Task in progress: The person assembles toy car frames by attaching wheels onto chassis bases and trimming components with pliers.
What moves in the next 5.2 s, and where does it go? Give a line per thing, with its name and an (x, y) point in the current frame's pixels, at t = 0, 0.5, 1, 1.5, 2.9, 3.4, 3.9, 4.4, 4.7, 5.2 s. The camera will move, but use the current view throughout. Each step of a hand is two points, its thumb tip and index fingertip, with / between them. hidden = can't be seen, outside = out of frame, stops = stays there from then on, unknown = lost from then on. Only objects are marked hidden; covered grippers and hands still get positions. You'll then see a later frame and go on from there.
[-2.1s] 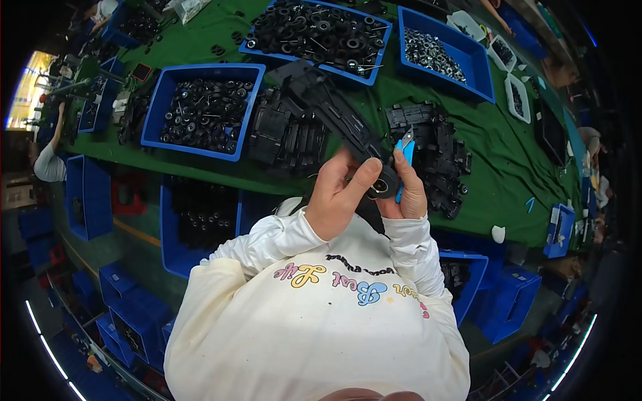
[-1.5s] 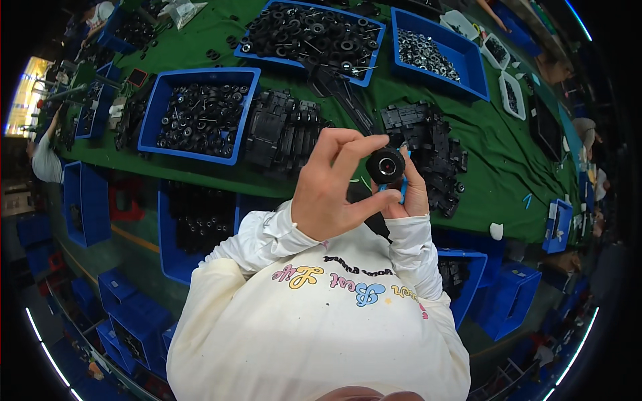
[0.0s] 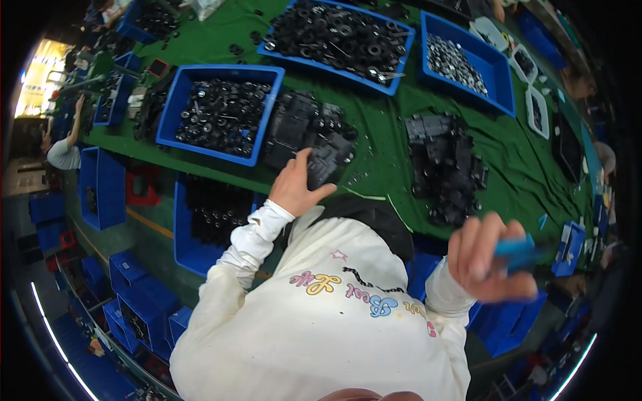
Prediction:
blue-handled cutting pliers: (520, 253) (549, 349) (564, 341) (526, 289) (433, 167) (448, 159) (436, 161) (430, 175) (414, 190) (443, 180)
black toy car chassis: (329, 158) (360, 151) (362, 146) (362, 146) (362, 146) hidden hidden hidden hidden hidden
black toy car chassis: hidden (461, 157) (461, 157) (453, 148) (388, 190) (414, 188) (387, 174) (371, 190) (377, 200) (385, 188)
left hand: (333, 188)/(309, 147) (370, 175)/(349, 141) (382, 167)/(374, 135) (452, 151)/(441, 130) (382, 186)/(401, 155) (400, 189)/(392, 150) (395, 141)/(376, 104) (344, 123)/(357, 102) (344, 146)/(351, 109) (385, 174)/(370, 116)
right hand: (532, 298)/(508, 230) (562, 352)/(526, 344) (578, 338)/(546, 336) (511, 285)/(516, 290) (410, 161)/(415, 149) (425, 161)/(432, 155) (405, 164)/(419, 159) (429, 189)/(425, 187) (406, 210)/(426, 197) (433, 189)/(424, 184)

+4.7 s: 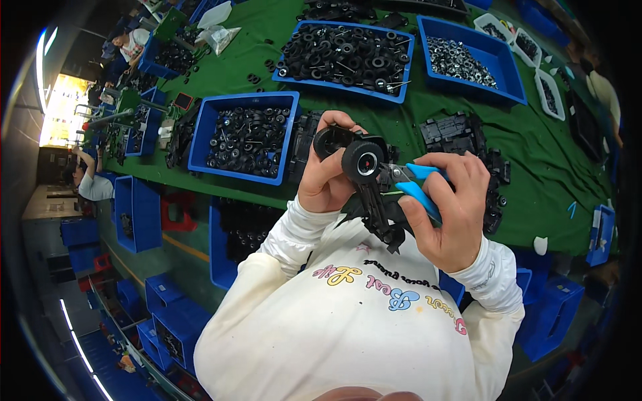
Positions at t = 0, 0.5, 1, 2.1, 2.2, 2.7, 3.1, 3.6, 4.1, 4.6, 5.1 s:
blue-handled cutting pliers: (413, 182) (441, 169) (444, 172) (439, 187) (439, 188) (454, 172) (450, 176) (481, 163) (442, 193) (436, 185) (434, 185)
black toy car chassis: (371, 190) (379, 184) (385, 196) (403, 223) (402, 222) (402, 210) (392, 222) (370, 199) (362, 195) (365, 179) (371, 183)
black rubber tire: hidden hidden hidden (428, 166) (428, 166) (419, 169) (426, 175) (382, 167) (391, 164) (396, 164) (402, 165)
chrome wheel hub: hidden hidden hidden (432, 168) (432, 168) (416, 169) (426, 178) (385, 168) (394, 166) (400, 165) (406, 166)
left hand: (340, 148)/(348, 117) (385, 171)/(364, 120) (374, 193)/(378, 122) (424, 199)/(424, 138) (424, 199)/(424, 138) (430, 200)/(431, 157) (422, 211)/(406, 118) (416, 185)/(392, 113) (397, 188)/(384, 117) (391, 176)/(379, 115) (402, 180)/(389, 123)
right hand: (406, 202)/(427, 188) (429, 178)/(425, 177) (442, 173)/(421, 173) (430, 180)/(414, 168) (430, 179)/(414, 168) (437, 179)/(433, 161) (434, 184)/(425, 164) (494, 172)/(462, 174) (424, 212)/(451, 205) (416, 201)/(443, 202) (415, 198)/(443, 194)

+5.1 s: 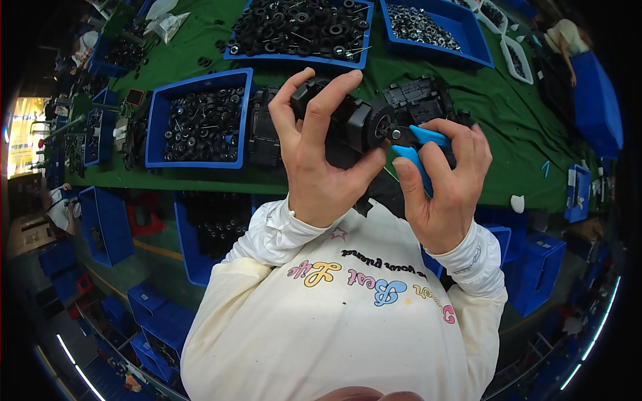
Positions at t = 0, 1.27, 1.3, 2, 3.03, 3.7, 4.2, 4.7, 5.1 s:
blue-handled cutting pliers: (414, 145) (407, 135) (406, 135) (428, 161) (467, 137) (434, 158) (439, 161) (513, 196) (520, 232)
black toy car chassis: (346, 148) (345, 135) (345, 136) (353, 159) (414, 137) (401, 135) (403, 144) (483, 168) (484, 218)
black rubber tire: (377, 126) (374, 114) (375, 116) (375, 129) (378, 116) hidden hidden hidden (225, 64)
chrome wheel hub: (382, 126) (378, 115) (379, 117) (379, 131) hidden hidden (397, 102) (491, 141) (511, 186)
left hand: (377, 144)/(359, 79) (369, 131)/(360, 85) (368, 131)/(362, 86) (379, 148)/(365, 89) (402, 128)/(388, 99) (379, 92)/(382, 126) (383, 105)/(369, 132) (306, 96)/(305, 87) (240, 61)/(228, 58)
right hand: (395, 161)/(425, 155) (394, 143)/(423, 134) (394, 145)/(423, 136) (443, 128)/(423, 175) (436, 120)/(453, 127) (410, 140)/(440, 159) (417, 137)/(444, 145) (506, 169)/(517, 180) (520, 205)/(521, 212)

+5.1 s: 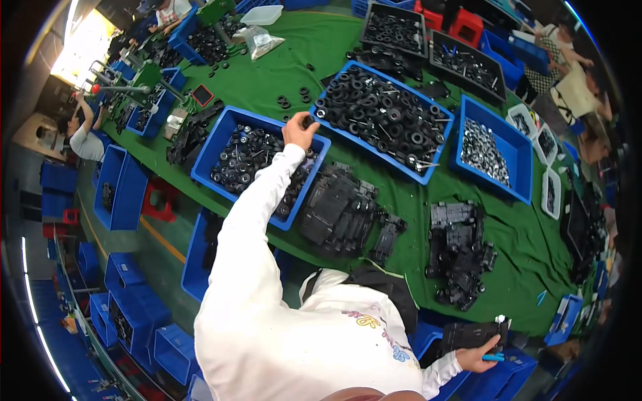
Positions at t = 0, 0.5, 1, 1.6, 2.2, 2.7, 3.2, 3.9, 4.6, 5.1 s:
blue-handled cutting pliers: (493, 357) (491, 352) (465, 267) (458, 290) (433, 305) (431, 300) (432, 306) (445, 292) (412, 281) (405, 290)
black toy car chassis: (469, 339) (458, 337) (422, 262) (392, 280) (389, 302) (386, 305) (388, 308) (395, 304) (373, 295) (365, 298)
black rubber tire: (306, 121) (283, 111) hidden hidden hidden hidden hidden hidden hidden hidden
chrome wheel hub: (501, 320) (493, 311) (433, 246) (429, 250) (423, 281) (422, 286) (424, 292) (434, 284) (398, 275) (393, 279)
left hand: (322, 125)/(311, 116) (296, 120)/(293, 112) (422, 270)/(444, 234) (419, 268)/(427, 248) (406, 291)/(422, 275) (403, 294)/(418, 279) (405, 297)/(420, 282) (429, 293)/(433, 278) (382, 281)/(390, 269) (381, 285)/(395, 271)
right hand: (501, 337)/(500, 341) (496, 329)/(499, 332) (455, 259)/(459, 250) (466, 290)/(448, 296) (438, 311)/(450, 328) (434, 309)/(452, 324) (436, 315)/(449, 327) (451, 292)/(455, 288) (409, 286)/(426, 289) (405, 296)/(420, 299)

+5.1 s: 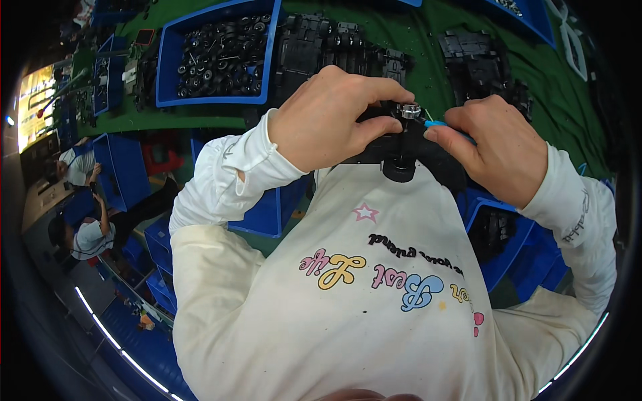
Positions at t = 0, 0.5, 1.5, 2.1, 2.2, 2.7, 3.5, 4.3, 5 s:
blue-handled cutting pliers: (434, 125) (461, 141) (465, 146) (464, 154) (463, 153) (460, 156) (467, 168) (452, 205) (445, 226)
black toy car chassis: (376, 148) (350, 158) (407, 146) (432, 158) (431, 159) (430, 160) (391, 184) (364, 215) (360, 217)
chrome wheel hub: (410, 110) (408, 109) (435, 114) (445, 129) (443, 128) (444, 131) (443, 146) (428, 194) (425, 200)
left hand: (395, 123)/(409, 96) (394, 134)/(414, 108) (418, 133)/(440, 96) (427, 147)/(446, 108) (427, 147)/(444, 108) (419, 145)/(440, 114) (407, 185)/(436, 115) (427, 211)/(457, 176) (423, 227)/(454, 184)
right hand: (438, 133)/(462, 140) (474, 148)/(494, 175) (472, 159)/(475, 168) (469, 165)/(477, 172) (468, 161)/(479, 161) (456, 163)/(467, 161) (457, 177)/(468, 166) (437, 225)/(452, 190) (452, 207)/(447, 241)

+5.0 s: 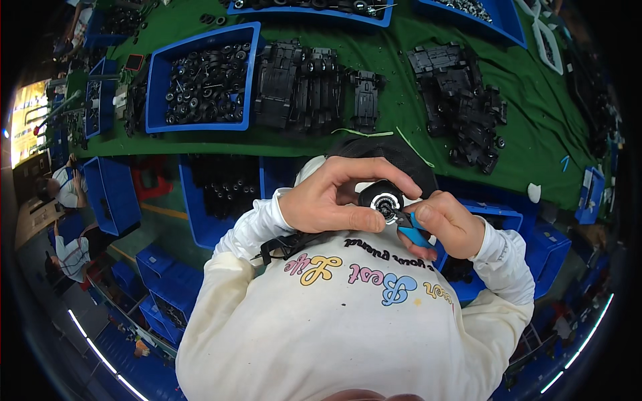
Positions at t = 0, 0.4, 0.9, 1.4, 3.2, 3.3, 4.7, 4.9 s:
blue-handled cutting pliers: (411, 230) (415, 232) (436, 195) (458, 128) hidden hidden (468, 8) (462, 88)
black toy car chassis: (326, 226) (330, 228) (338, 201) (377, 139) (396, 99) (395, 99) (308, 88) (299, 75)
chrome wheel hub: (385, 207) (387, 212) (406, 171) hidden (398, 128) (399, 128) hidden hidden
left hand: (385, 231)/(413, 190) (385, 243)/(415, 193) (405, 179)/(424, 166) (436, 126)/(451, 124) (393, 127)/(388, 119) (393, 127)/(388, 120) (346, 118)/(341, 118) (337, 103)/(334, 102)
right hand: (414, 211)/(416, 245) (418, 197)/(419, 261) (444, 185)/(434, 205) (434, 138)/(444, 123) (403, 134)/(405, 145) (405, 134)/(406, 146) (466, 2)/outside (449, 61)/(482, 46)

